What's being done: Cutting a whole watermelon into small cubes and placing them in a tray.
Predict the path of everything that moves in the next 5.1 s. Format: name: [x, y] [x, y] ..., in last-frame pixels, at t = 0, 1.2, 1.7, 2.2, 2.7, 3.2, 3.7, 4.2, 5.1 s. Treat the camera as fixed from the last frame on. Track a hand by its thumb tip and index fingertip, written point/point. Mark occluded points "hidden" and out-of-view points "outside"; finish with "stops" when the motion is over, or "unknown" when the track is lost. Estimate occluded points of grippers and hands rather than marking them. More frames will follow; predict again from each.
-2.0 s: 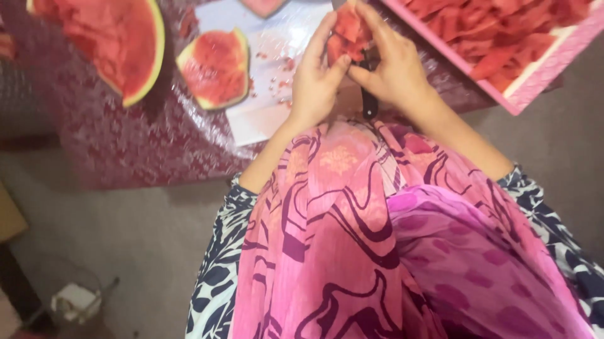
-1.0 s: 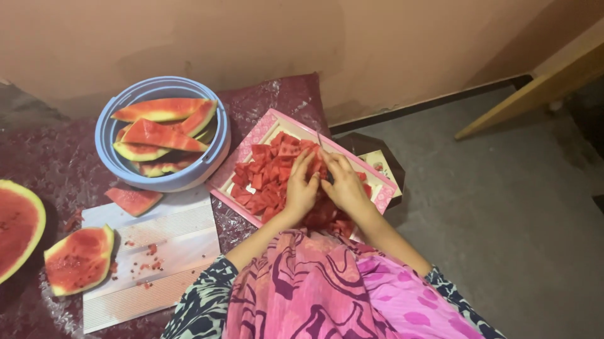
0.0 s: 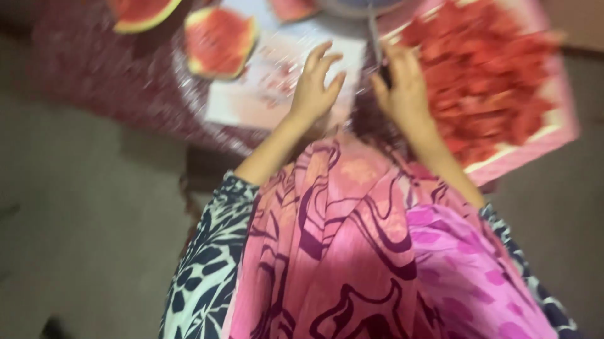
black-handled knife: [378, 52] hidden [348, 90] [345, 91] [363, 92] [376, 72] [394, 44] [392, 16] outside
squarish watermelon rind piece: [220, 42] [322, 85] [319, 81] [308, 84] [310, 85] [323, 85] [349, 15] [342, 5] outside
left hand: [343, 76]/[340, 57] [300, 73]/[299, 73] [298, 70]/[293, 69] [286, 70]/[281, 66] [286, 81]/[275, 65] [298, 77]/[296, 67] [316, 53]/[308, 11] [326, 10]/outside [323, 19]/outside
right hand: [372, 78]/[384, 43] [336, 105]/[369, 85] [331, 90]/[351, 97] [346, 96]/[359, 105] [372, 100]/[374, 92] [368, 87]/[376, 79] [373, 49]/[390, 22] [369, 15]/[384, 5] [374, 11]/outside

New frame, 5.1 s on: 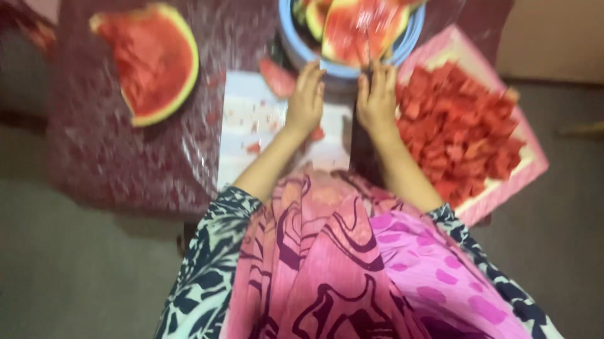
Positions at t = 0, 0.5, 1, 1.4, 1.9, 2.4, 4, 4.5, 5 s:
black-handled knife: [368, 64] [369, 79] [370, 93] [371, 103] [396, 63] [374, 56] [357, 134] [355, 136] [400, 106]
small triangular watermelon rind piece: [277, 77] [302, 95] [324, 112] [335, 99] [366, 43] [366, 40] hidden hidden hidden
small handful of watermelon bits: [315, 134] [315, 134] [315, 134] [315, 134] [315, 134] [315, 134] hidden hidden [388, 100]
left hand: [321, 84]/[322, 69] [316, 116]/[303, 96] [328, 106]/[312, 117] [323, 92]/[312, 88] [355, 78]/[336, 46] [358, 78]/[354, 48] unknown
right hand: [363, 76]/[373, 57] [356, 113]/[354, 101] [353, 132]/[350, 116] [358, 110]/[368, 94] [364, 80]/[402, 52] [367, 73]/[391, 46] [352, 135]/[361, 130] [349, 128]/[353, 125] [386, 110]/[398, 95]

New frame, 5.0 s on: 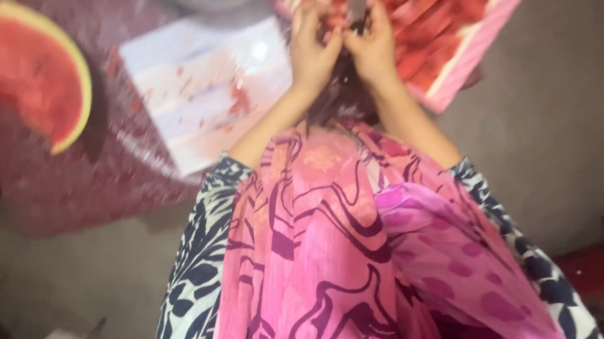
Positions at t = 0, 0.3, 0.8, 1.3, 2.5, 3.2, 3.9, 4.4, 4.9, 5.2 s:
black-handled knife: [356, 21] [392, 1] [394, 7] [389, 10] [210, 79] [248, 88] [276, 107] [263, 100] [278, 105] [275, 101]
small handful of watermelon bits: [334, 23] [380, 31] [394, 43] hidden hidden hidden hidden hidden hidden hidden
large watermelon wedge: [40, 75] [40, 75] [40, 75] [40, 75] [127, 107] [174, 133] [186, 134] [194, 134] [199, 130] [199, 122]
left hand: [337, 28]/[330, 14] [379, 27]/[381, 6] [381, 28]/[382, 15] [385, 45]/[381, 26] [171, 133]/[120, 147] [149, 147]/[130, 135] unknown
right hand: [341, 30]/[349, 6] [381, 25]/[391, 1] [396, 22]/[402, 0] [386, 32]/[382, 18] [199, 92]/[206, 65] [228, 113]/[235, 77] [262, 141]/[276, 92] [255, 145]/[269, 97] [263, 147]/[293, 112] [259, 139]/[291, 115]

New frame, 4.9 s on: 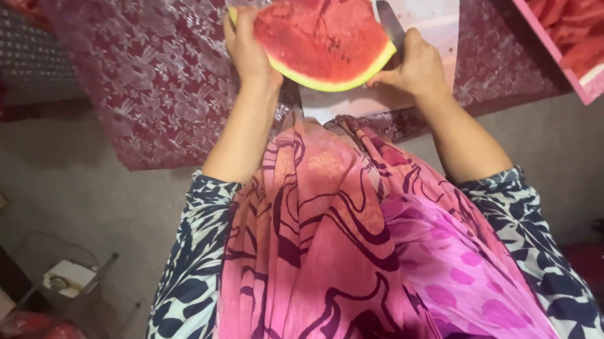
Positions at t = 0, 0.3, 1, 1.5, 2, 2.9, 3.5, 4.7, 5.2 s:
black-handled knife: [395, 34] [395, 28] [396, 21] [395, 32] [392, 37] [389, 42] [386, 23] [385, 30] [403, 42]
large watermelon wedge: [321, 43] [325, 33] [318, 31] [323, 43] [322, 50] [320, 54] [323, 62] [319, 46] [317, 47]
left hand: [250, 9]/[247, 2] outside [245, 12]/[246, 10] [259, 21]/[256, 14] [264, 19]/[261, 15] [260, 20]/[255, 16] [263, 46]/[259, 44] [247, 6]/outside unknown
right hand: [365, 84]/[408, 46] [365, 72]/[407, 48] [371, 58]/[409, 35] [369, 70]/[411, 43] [371, 77]/[407, 53] [363, 85]/[398, 62] [392, 51]/[406, 36] [369, 71]/[404, 46] [373, 82]/[414, 45]

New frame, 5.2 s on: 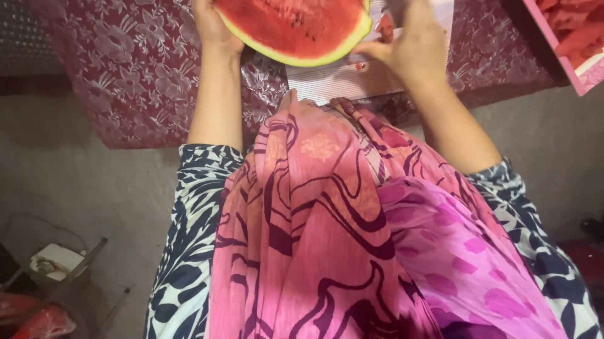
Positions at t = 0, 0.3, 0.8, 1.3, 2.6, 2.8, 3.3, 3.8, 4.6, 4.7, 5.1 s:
black-handled knife: [396, 11] [376, 15] outside hidden hidden hidden hidden hidden [386, 38] [392, 15] [403, 3]
large watermelon wedge: [303, 14] [301, 15] [298, 16] outside outside outside outside [318, 9] outside outside outside
right hand: [365, 55]/[409, 14] [352, 69]/[391, 10] [349, 54]/[387, 19] [328, 60]/[343, 29] [310, 59]/[324, 64] [306, 51]/[313, 61] [327, 25]/[334, 63] [312, 37]/[324, 69] outside outside outside

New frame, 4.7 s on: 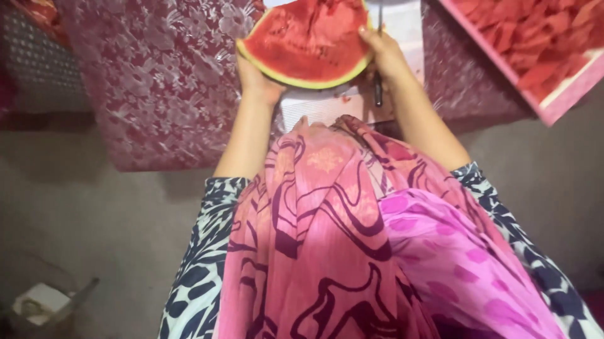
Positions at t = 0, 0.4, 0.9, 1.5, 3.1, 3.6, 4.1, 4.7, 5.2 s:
black-handled knife: [379, 52] [388, 42] [401, 28] hidden hidden hidden hidden [367, 50] [393, 37]
large watermelon wedge: [310, 45] [317, 42] [343, 14] [343, 14] hidden hidden hidden hidden hidden
long narrow watermelon slice: hidden hidden [333, 53] [352, 42] [308, 58] [307, 61] [307, 52] [319, 55] [304, 52]
left hand: [234, 37]/[268, 18] [237, 59]/[268, 35] [276, 51]/[296, 31] [311, 40]/[336, 28] [288, 52]/[299, 31] [292, 52]/[299, 39] [290, 27]/[318, 33] [306, 37]/[316, 33] [291, 33]/[302, 27]
right hand: [364, 28]/[360, 38] [344, 38]/[368, 27] [373, 64]/[395, 7] [408, 40]/[440, 24] [431, 35]/[432, 37] [398, 63]/[397, 46] [386, 63]/[386, 53] [381, 72]/[379, 64] [394, 47]/[401, 41]

